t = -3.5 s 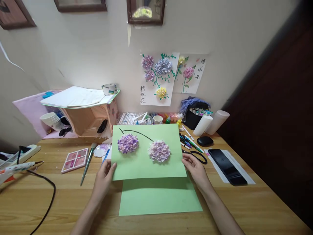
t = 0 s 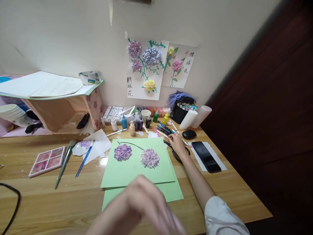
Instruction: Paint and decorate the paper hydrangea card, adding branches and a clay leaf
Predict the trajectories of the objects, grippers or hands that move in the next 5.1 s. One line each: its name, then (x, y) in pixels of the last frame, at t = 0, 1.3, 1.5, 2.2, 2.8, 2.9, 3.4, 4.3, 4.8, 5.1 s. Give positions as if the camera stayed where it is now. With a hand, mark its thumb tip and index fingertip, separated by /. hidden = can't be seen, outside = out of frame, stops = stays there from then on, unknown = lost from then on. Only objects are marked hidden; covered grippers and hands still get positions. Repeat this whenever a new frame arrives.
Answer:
white marker pen: hidden (190, 149) (153, 151) (142, 160) (133, 166) (131, 164) (128, 140) (132, 137) stops
pink blush palette with clear lid: (48, 161) (48, 161) (48, 161) (48, 161) (48, 161) (48, 161) (55, 162) (129, 161) (155, 154) (163, 154)
left hand: (133, 211)/(148, 201) (120, 159)/(115, 171) (108, 154)/(109, 165) (120, 162)/(120, 168) (115, 171)/(114, 178) (107, 166)/(107, 168) (64, 158)/(48, 159) (129, 172)/(130, 155) (153, 168)/(157, 145) (154, 171)/(169, 144)
right hand: (169, 138)/(168, 139) (174, 142)/(171, 143) (150, 150)/(147, 149) (139, 159)/(138, 159) (128, 170)/(126, 171) (126, 166)/(123, 168) (128, 149)/(129, 148) (131, 167)/(129, 151) (156, 163)/(154, 140) (158, 166)/(162, 137)

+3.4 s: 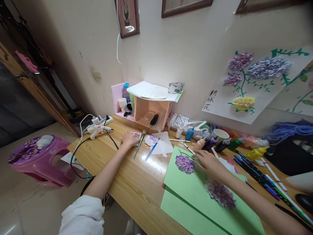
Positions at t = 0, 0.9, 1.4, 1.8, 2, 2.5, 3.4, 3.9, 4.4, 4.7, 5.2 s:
pink blush palette with clear lid: (135, 138) (208, 176) (254, 192) (276, 203) (283, 207) (295, 213) (175, 146) (135, 132) (132, 132) (149, 139) (192, 163)
green-handled makeup brush: (140, 144) (140, 144) (140, 144) (140, 144) (140, 144) hidden hidden (141, 147) (150, 144) (253, 177) (276, 198)
left hand: (140, 139)/(132, 134) (209, 188)/(206, 170) (246, 207)/(255, 182) (251, 214)/(289, 195) (257, 213)/(303, 205) (291, 211)/(307, 192) (156, 133)/(167, 131) (121, 131)/(128, 124) (115, 136)/(124, 123) (132, 138)/(141, 126) (176, 154)/(184, 145)
right hand: (194, 160)/(192, 159) (215, 185)/(204, 165) (258, 206)/(247, 171) (263, 213)/(266, 176) (270, 214)/(279, 179) (296, 223)/(288, 183) (231, 191)/(211, 176) (145, 150)/(142, 153) (150, 149)/(147, 150) (253, 183)/(244, 175) (298, 214)/(278, 199)

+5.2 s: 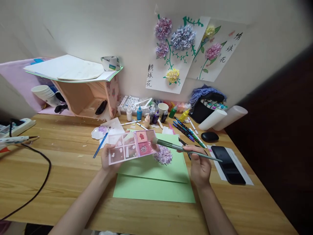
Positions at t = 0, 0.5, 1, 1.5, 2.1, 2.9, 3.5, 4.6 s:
green-handled makeup brush: (185, 149) (177, 152) (174, 153) (171, 154) (173, 153) (170, 155) (191, 156) (197, 153)
left hand: (115, 145)/(127, 131) (120, 149)/(132, 135) (120, 149)/(133, 137) (120, 148)/(130, 135) (118, 148)/(128, 134) (120, 148)/(130, 136) (114, 145)/(123, 133) (114, 145)/(124, 133)
right hand: (194, 154)/(186, 149) (188, 158)/(180, 155) (185, 157)/(177, 155) (181, 154)/(173, 152) (183, 153)/(175, 150) (183, 156)/(175, 154) (194, 156)/(186, 153) (197, 154)/(190, 150)

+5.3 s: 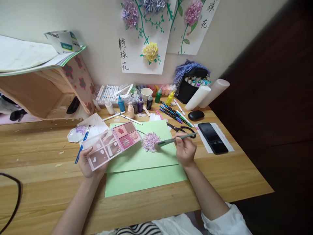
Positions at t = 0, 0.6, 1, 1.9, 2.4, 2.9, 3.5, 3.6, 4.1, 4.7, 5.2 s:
pink blush palette with clear lid: (112, 144) (117, 146) (120, 148) (124, 150) (124, 150) (124, 149) (109, 143) (109, 143) (109, 143) (110, 144) (118, 146)
green-handled makeup brush: (175, 140) (177, 132) (161, 142) (159, 140) (165, 139) (165, 141) (166, 135) (167, 133) (174, 131) (170, 130) (169, 130)
left hand: (89, 149)/(99, 131) (96, 147)/(106, 131) (99, 148)/(112, 133) (104, 150)/(115, 136) (105, 150)/(116, 136) (105, 150)/(116, 136) (86, 147)/(93, 131) (86, 148)/(93, 131) (86, 148)/(92, 131) (87, 147)/(95, 131) (98, 148)/(110, 132)
right hand: (179, 139)/(174, 139) (188, 137)/(180, 134) (171, 144)/(162, 144) (170, 141)/(162, 141) (175, 140)/(166, 140) (175, 138)/(167, 139) (173, 133)/(166, 134) (172, 134)/(166, 133) (183, 127)/(177, 128) (180, 126)/(174, 127) (184, 127)/(177, 128)

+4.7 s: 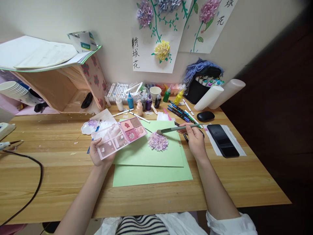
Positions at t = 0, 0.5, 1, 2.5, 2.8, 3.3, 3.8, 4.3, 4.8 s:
pink blush palette with clear lid: (120, 137) (127, 140) (129, 140) (127, 138) (125, 137) (128, 139) (118, 135) (118, 135) (120, 137)
green-handled makeup brush: (179, 129) (178, 128) (179, 132) (188, 136) (185, 133) (187, 134) (174, 141) (178, 137) (180, 131)
left hand: (100, 138)/(107, 124) (109, 139)/(120, 127) (109, 140)/(121, 127) (109, 139)/(116, 123) (105, 137)/(114, 123) (109, 138)/(118, 124) (99, 137)/(105, 124) (98, 137)/(104, 124) (102, 137)/(108, 124)
right hand: (189, 124)/(183, 125) (194, 126)/(186, 126) (189, 130)/(182, 130) (194, 134)/(185, 134) (193, 134)/(184, 133) (196, 131)/(188, 132) (179, 139)/(173, 140) (180, 139)/(173, 137) (189, 129)/(182, 130)

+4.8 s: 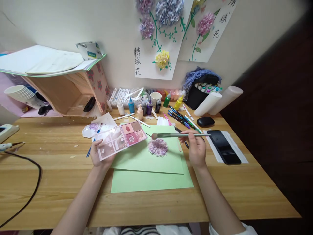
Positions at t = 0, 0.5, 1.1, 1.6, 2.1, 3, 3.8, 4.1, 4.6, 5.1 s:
green-handled makeup brush: (179, 135) (179, 140) (164, 147) (165, 153) (165, 152) (175, 153) (190, 144) (188, 144) stops
left hand: (102, 139)/(109, 127) (103, 139)/(108, 127) (104, 139)/(113, 128) (107, 141)/(115, 130) (101, 140)/(105, 131) (104, 141)/(106, 132) (105, 141)/(110, 132) (106, 141)/(112, 132) (106, 141)/(110, 134) (107, 142)/(110, 135)
right hand: (189, 133)/(181, 134) (188, 134)/(182, 138) (172, 146)/(167, 146) (172, 151)/(166, 154) (169, 152)/(164, 153) (179, 148)/(174, 152) (195, 141)/(188, 144) (193, 142)/(186, 144) stops

